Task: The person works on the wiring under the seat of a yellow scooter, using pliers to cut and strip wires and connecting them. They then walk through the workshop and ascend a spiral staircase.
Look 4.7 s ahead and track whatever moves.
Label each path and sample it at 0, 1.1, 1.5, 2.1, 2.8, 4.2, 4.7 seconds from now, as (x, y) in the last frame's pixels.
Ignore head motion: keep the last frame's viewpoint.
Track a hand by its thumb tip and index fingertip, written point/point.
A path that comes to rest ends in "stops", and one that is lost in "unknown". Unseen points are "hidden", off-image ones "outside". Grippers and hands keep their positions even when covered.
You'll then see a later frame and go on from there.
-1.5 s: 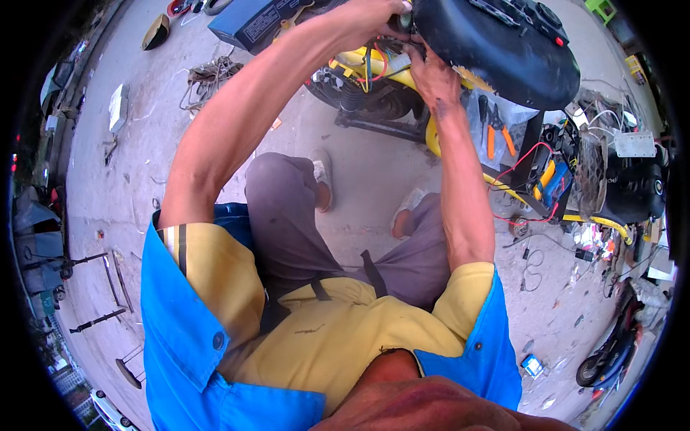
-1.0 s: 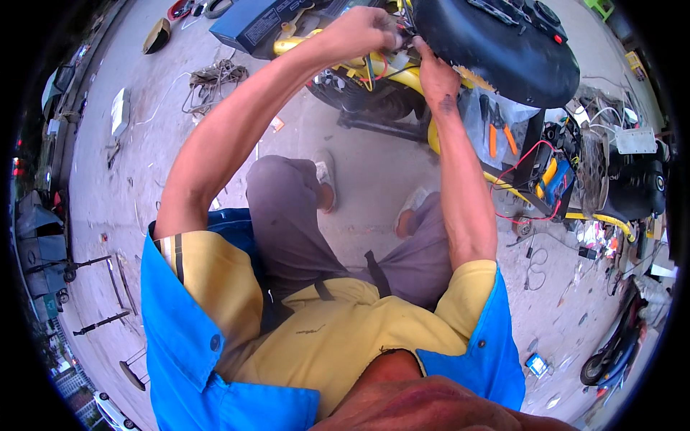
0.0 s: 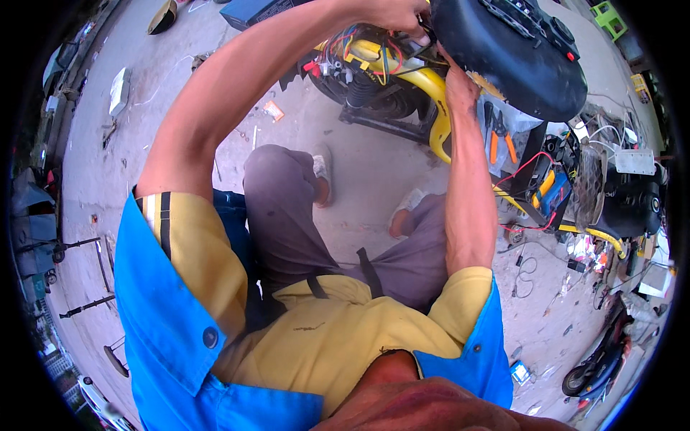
left hand: (422, 40)/(428, 35) (420, 34)/(421, 20) (409, 41)/(413, 23) (409, 37)/(413, 27) (404, 36)/(408, 32) (402, 31)/(401, 28) (427, 28)/(427, 26)
right hand: (434, 50)/(452, 41) (432, 43)/(444, 31) (429, 41)/(442, 31) (426, 32)/(448, 22) (417, 35)/(436, 21) (418, 62)/(422, 58) (431, 55)/(419, 54)

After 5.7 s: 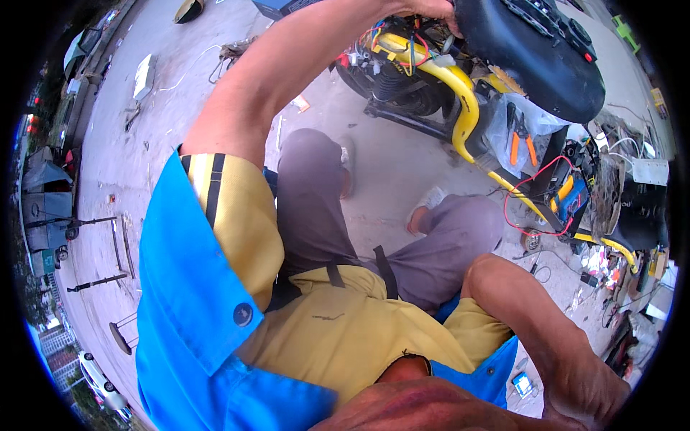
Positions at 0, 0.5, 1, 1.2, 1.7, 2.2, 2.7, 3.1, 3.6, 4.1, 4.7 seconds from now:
left hand: (451, 30)/(455, 27) (463, 40)/(463, 43) (475, 10)/(480, 11) (457, 20)/(463, 19) (439, 38)/(451, 32) (437, 41)/(455, 35) (432, 39)/(449, 29) (437, 42)/(456, 34) (430, 38)/(432, 20) (429, 36)/(421, 32) (423, 31)/(425, 28)

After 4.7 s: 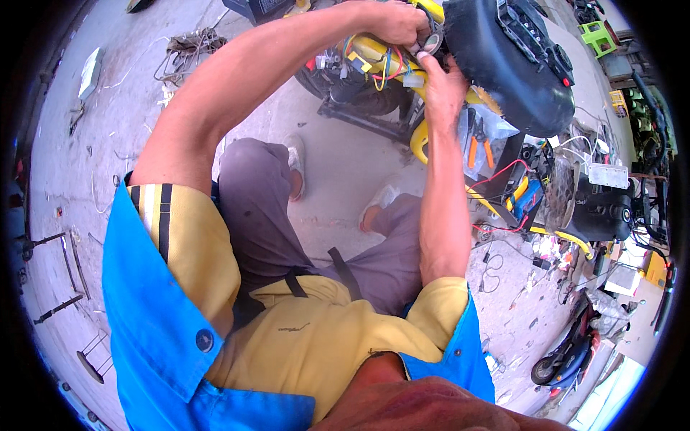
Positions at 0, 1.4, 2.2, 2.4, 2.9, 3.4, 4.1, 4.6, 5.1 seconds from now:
roll of black electrical tape: (431, 44) (435, 63) (437, 46) (435, 44) (433, 48) hidden hidden (429, 56) (445, 67)
left hand: (407, 41)/(409, 38) (440, 49)/(448, 45) (426, 41)/(434, 39) (428, 41)/(434, 39) (428, 44)/(437, 42) (422, 54)/(424, 44) (437, 63)/(444, 45) (415, 59)/(415, 51) (418, 58)/(420, 52)
right hand: (420, 53)/(429, 44) (444, 68)/(438, 67) (436, 58)/(444, 63) (423, 57)/(443, 60) (422, 64)/(443, 58) (436, 60)/(448, 57) (459, 50)/(446, 36) (441, 55)/(457, 49) (450, 70)/(452, 64)

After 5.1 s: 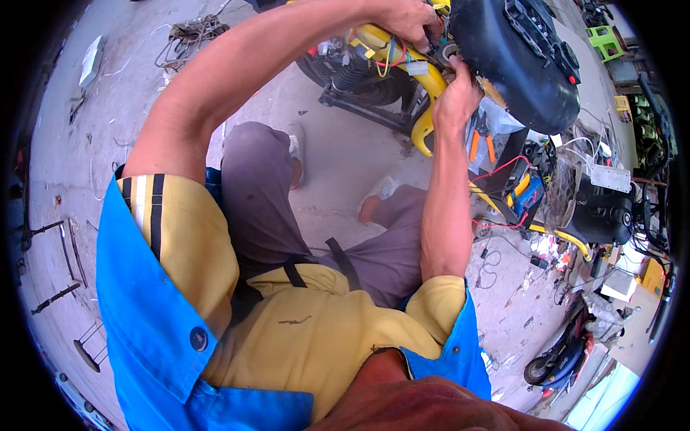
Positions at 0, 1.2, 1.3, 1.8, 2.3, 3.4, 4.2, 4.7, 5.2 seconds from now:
roll of black electrical tape: (448, 53) (436, 60) (438, 58) (437, 56) (435, 45) (443, 31) hidden hidden hidden
left hand: (421, 43)/(423, 38) (443, 42)/(454, 40) (446, 42)/(464, 42) (440, 39)/(460, 41) (435, 31)/(447, 38) (437, 37)/(450, 33) (423, 30)/(429, 27) (431, 46)/(437, 40) (425, 48)/(430, 37)
right hand: (453, 56)/(456, 50) (451, 59)/(432, 62) (456, 58)/(437, 63) (443, 56)/(448, 56) (436, 54)/(438, 54) (454, 47)/(459, 40) (438, 48)/(452, 39) (453, 38)/(468, 24) (449, 35)/(459, 22)

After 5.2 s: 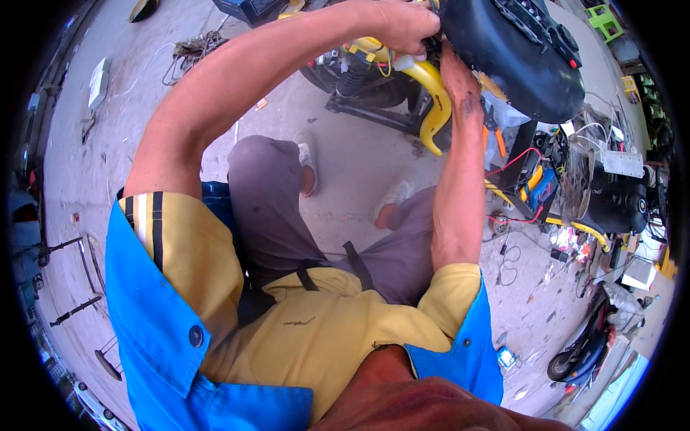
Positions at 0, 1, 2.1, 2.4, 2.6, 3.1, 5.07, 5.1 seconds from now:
left hand: (415, 52)/(420, 40) (421, 54)/(448, 42) (414, 36)/(422, 17) (417, 40)/(411, 23) (419, 40)/(414, 32) (417, 38)/(413, 33) (449, 59)/(443, 49) (448, 59)/(441, 50)
right hand: (439, 35)/(450, 20) (443, 37)/(466, 22) (446, 34)/(469, 24) (440, 34)/(460, 32) (437, 33)/(452, 29) (445, 43)/(461, 39) (441, 63)/(446, 48) (442, 64)/(446, 50)

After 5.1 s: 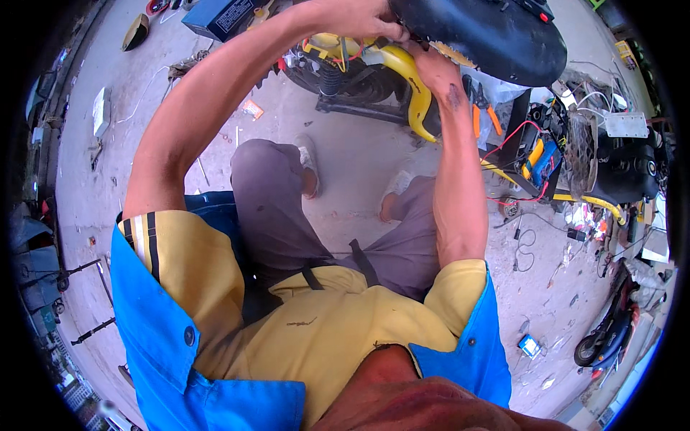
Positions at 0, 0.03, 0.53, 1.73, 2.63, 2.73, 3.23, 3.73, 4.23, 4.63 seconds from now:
left hand: (398, 36)/(395, 28) (398, 36)/(393, 29) (392, 22)/(392, 28) (359, 32)/(360, 21) (374, 25)/(378, 20) (375, 14)/(382, 13) (368, 14)/(367, 8) (368, 13)/(364, 10) (375, 11)/outside (378, 21)/(392, 12)
right hand: (400, 43)/(404, 28) (401, 43)/(406, 29) (401, 34)/(417, 16) (388, 36)/(405, 25) (395, 36)/(404, 27) (397, 36)/(405, 30) (395, 32)/(415, 24) (394, 37)/(399, 32) (397, 35)/(400, 26) (404, 26)/(410, 14)

